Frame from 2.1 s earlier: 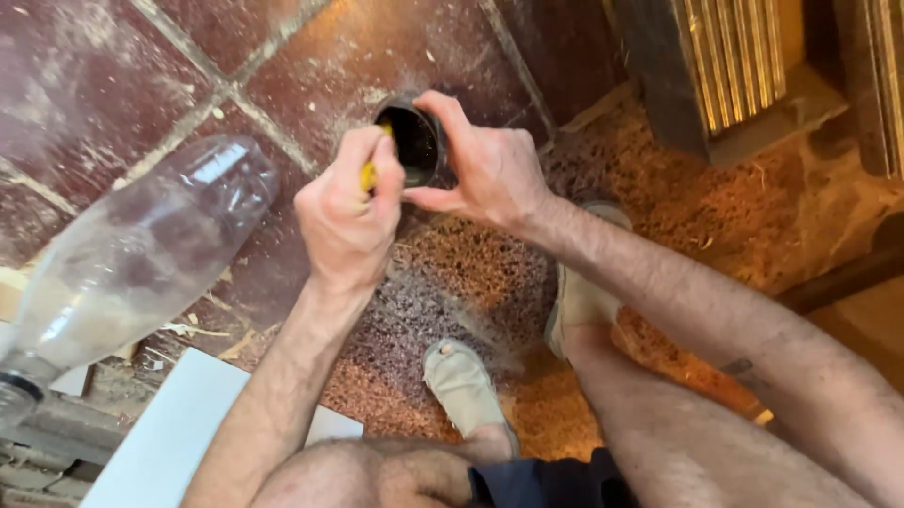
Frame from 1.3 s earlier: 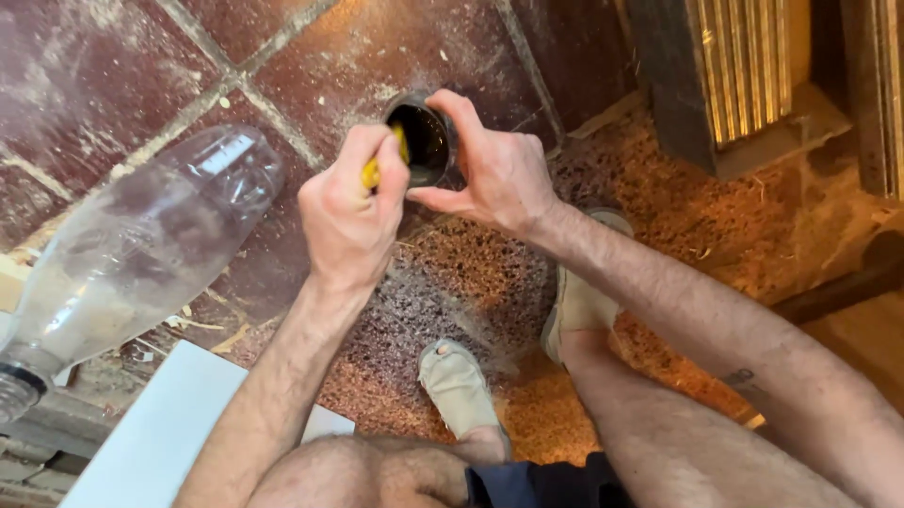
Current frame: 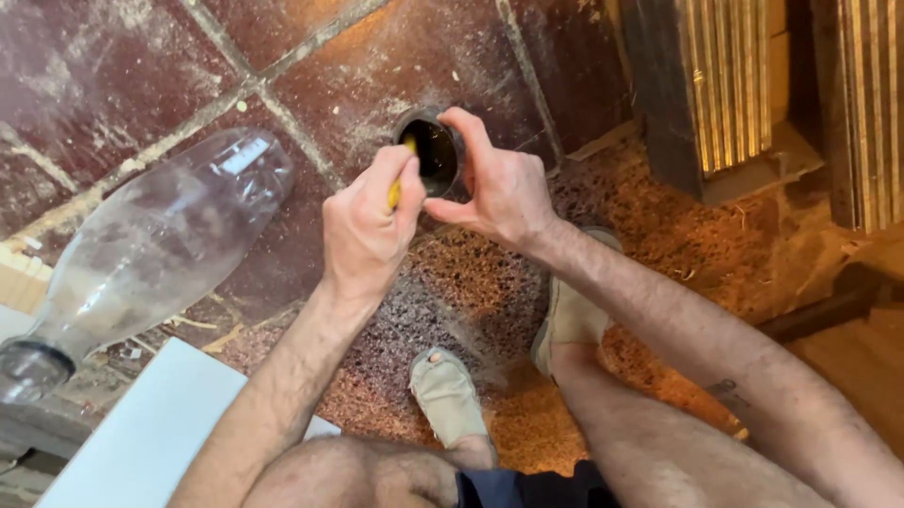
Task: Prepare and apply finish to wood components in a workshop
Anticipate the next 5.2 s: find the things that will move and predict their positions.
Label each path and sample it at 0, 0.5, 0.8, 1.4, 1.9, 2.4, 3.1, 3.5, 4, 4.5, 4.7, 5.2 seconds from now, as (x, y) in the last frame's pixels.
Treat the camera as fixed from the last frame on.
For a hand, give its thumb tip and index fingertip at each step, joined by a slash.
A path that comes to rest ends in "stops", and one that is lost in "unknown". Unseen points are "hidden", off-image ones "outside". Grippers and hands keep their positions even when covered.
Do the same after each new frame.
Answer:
yellow-handled paintbrush: (403, 167) (409, 181) (415, 192) (412, 179) (395, 217) (402, 216) (400, 201) stops
small cup of dark finish: (428, 152) (432, 157) (431, 157) (433, 152) (429, 161) (420, 171) (437, 154) stops
black bottle cap: hidden hidden hidden hidden hidden hidden (508, 206) (547, 225) hidden hidden hidden hidden
left hand: (412, 163)/(418, 170) (407, 219)/(420, 192) (424, 221)/(428, 208) (416, 191)/(422, 199) (391, 241)/(399, 223) (400, 233)/(407, 219) (408, 266)/(351, 201) (220, 332)/(88, 309) unknown
right hand: (428, 213)/(443, 122) (427, 212)/(445, 123) (431, 216)/(442, 126) (433, 205)/(448, 123) (430, 213)/(438, 125) (427, 219)/(435, 136) (465, 234)/(480, 146) (539, 189)/(519, 192) unknown

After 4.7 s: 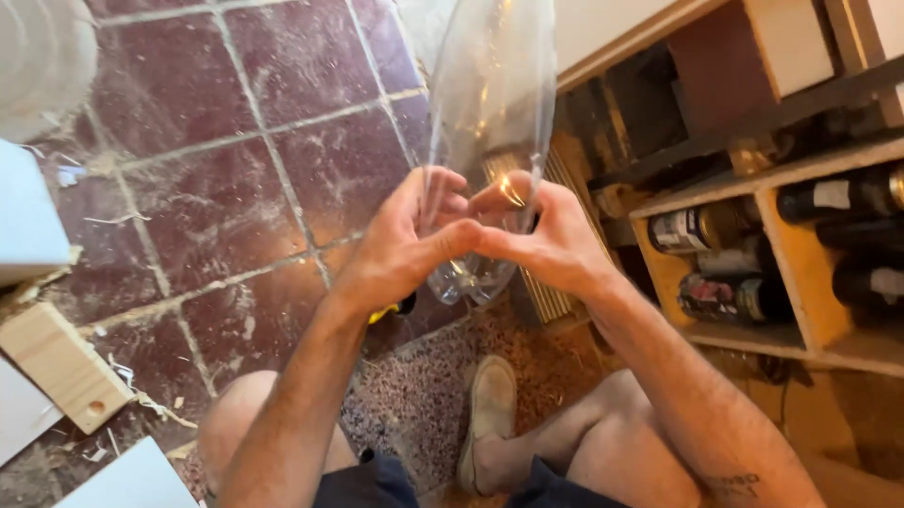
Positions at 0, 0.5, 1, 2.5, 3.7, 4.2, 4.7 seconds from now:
clear plastic bottle: (487, 141) (453, 161) (424, 415) (421, 358) (420, 360) (419, 363) (432, 350)
left hand: (480, 225)/(464, 179) (442, 208)/(427, 230) (420, 434)/(417, 454) (402, 367)/(405, 382) (401, 365)/(403, 381) (408, 365)/(412, 374) (456, 393)/(426, 367)
right hand: (459, 238)/(469, 207) (452, 223)/(459, 235) (435, 434)/(435, 433) (452, 358)/(434, 355) (458, 358)/(438, 355) (447, 367)/(429, 358) (447, 372)/(431, 361)

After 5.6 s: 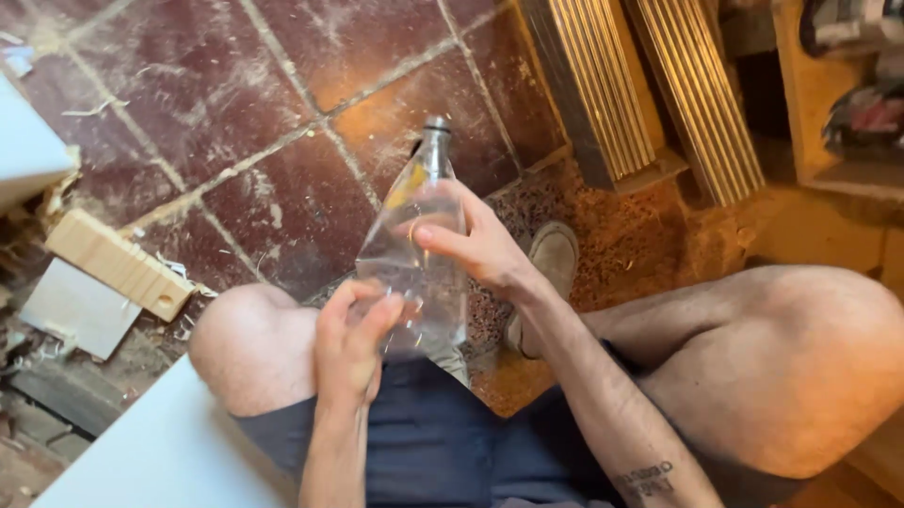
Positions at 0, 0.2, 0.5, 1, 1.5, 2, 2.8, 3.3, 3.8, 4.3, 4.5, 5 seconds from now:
clear plastic bottle: (418, 251) (400, 234) (378, 237) (392, 235) (379, 217) (372, 229) (388, 235) (385, 264) (390, 255) (320, 296) (331, 322) (287, 331)
black bottle cap: hidden hidden hidden hidden hidden hidden hidden (527, 213) (469, 220) (439, 246) (462, 264) (433, 271)
left hand: (397, 297)/(387, 295) (384, 258)/(370, 270) (323, 203)/(315, 206) (309, 201)/(333, 176) (346, 182)/(324, 169) (341, 187)/(332, 208) (378, 214)/(353, 187) (376, 242)/(349, 200) (395, 216)/(365, 198) (299, 279)/(302, 243) (309, 312)/(305, 250) (260, 329)/(261, 280)
right hand: (414, 232)/(412, 194) (380, 250)/(394, 182) (342, 323)/(363, 209) (383, 251)/(398, 176) (346, 262)/(373, 170) (379, 322)/(409, 229) (405, 262)/(404, 241) (546, 127)/(511, 169) (471, 222)/(451, 182) (435, 265)/(423, 218) (428, 227)/(418, 222) (443, 296)/(418, 251)

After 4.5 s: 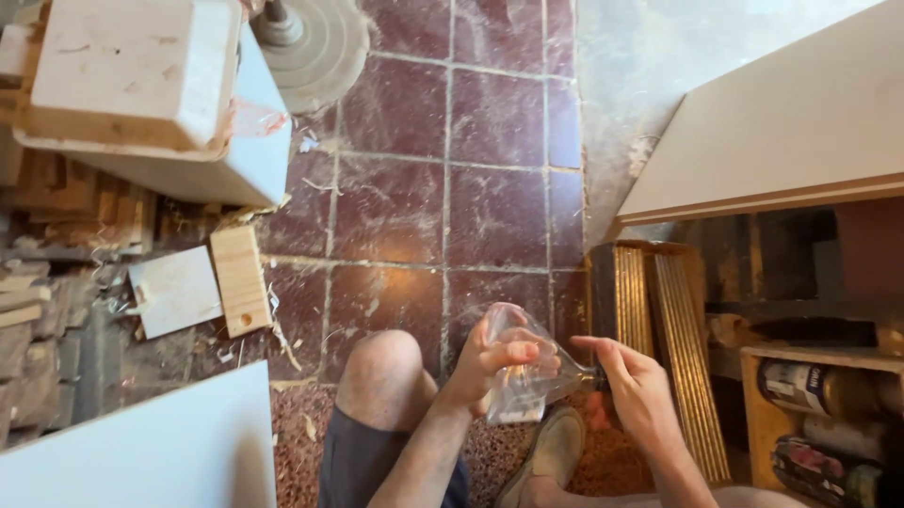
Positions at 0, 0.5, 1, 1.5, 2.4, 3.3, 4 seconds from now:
clear plastic bottle: (528, 367) (513, 356) (503, 313) (488, 242) outside hidden hidden
black bottle cap: (600, 377) (599, 367) (596, 297) (589, 165) outside hidden hidden
white trash bin lid: (127, 73) (127, 73) (127, 73) (127, 73) outside outside hidden
left hand: (533, 352)/(528, 323) (514, 344)/(504, 324) outside/(617, 459) (476, 232)/(420, 170) outside (180, 15)/outside (525, 362)/(531, 286)
right hand: (598, 345)/(575, 344) (594, 385)/(598, 352) (623, 346)/(606, 377) (509, 267)/(530, 194) outside (298, 48)/(276, 30) (663, 236)/(657, 223)

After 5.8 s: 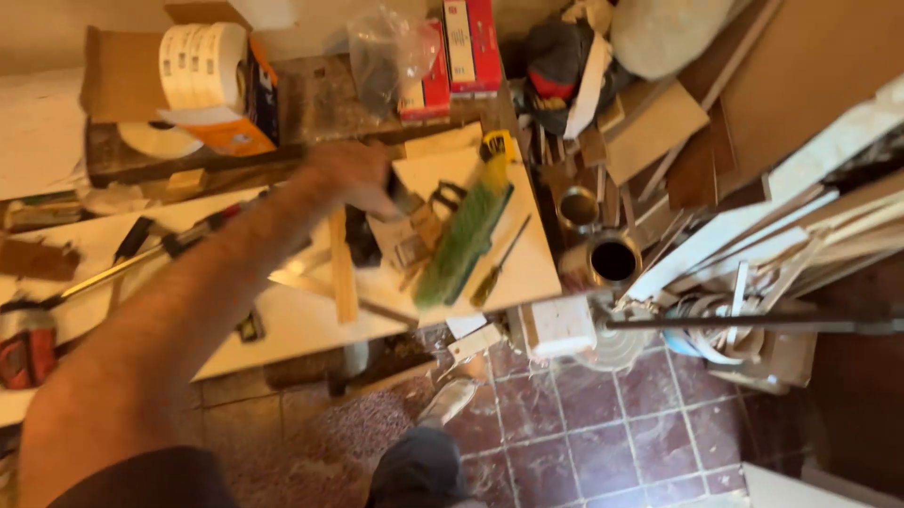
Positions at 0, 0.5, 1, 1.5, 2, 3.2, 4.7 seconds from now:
round metal can lid: (578, 209) (578, 209) (578, 209) (582, 216) (621, 197) (667, 242) (616, 259)

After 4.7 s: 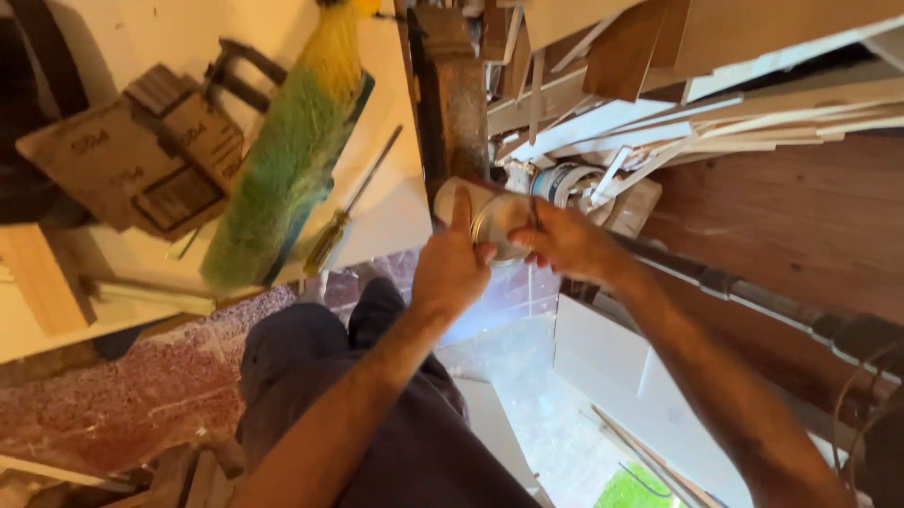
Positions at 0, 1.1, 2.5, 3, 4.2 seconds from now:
round metal can lid: (506, 226) (504, 218) (500, 208) (459, 204) (514, 229)
metal can of wood finish: (480, 216) (483, 208) (485, 200) (444, 197) (499, 227)
left hand: (493, 243)/(463, 188) (488, 230)/(469, 171) (500, 233)/(449, 175) (471, 231)/(436, 184) (338, 248)/(331, 244)
right hand: (512, 234)/(516, 209) (493, 189)/(507, 187) (485, 209)/(496, 144) (459, 206)/(429, 165) (560, 230)/(561, 230)

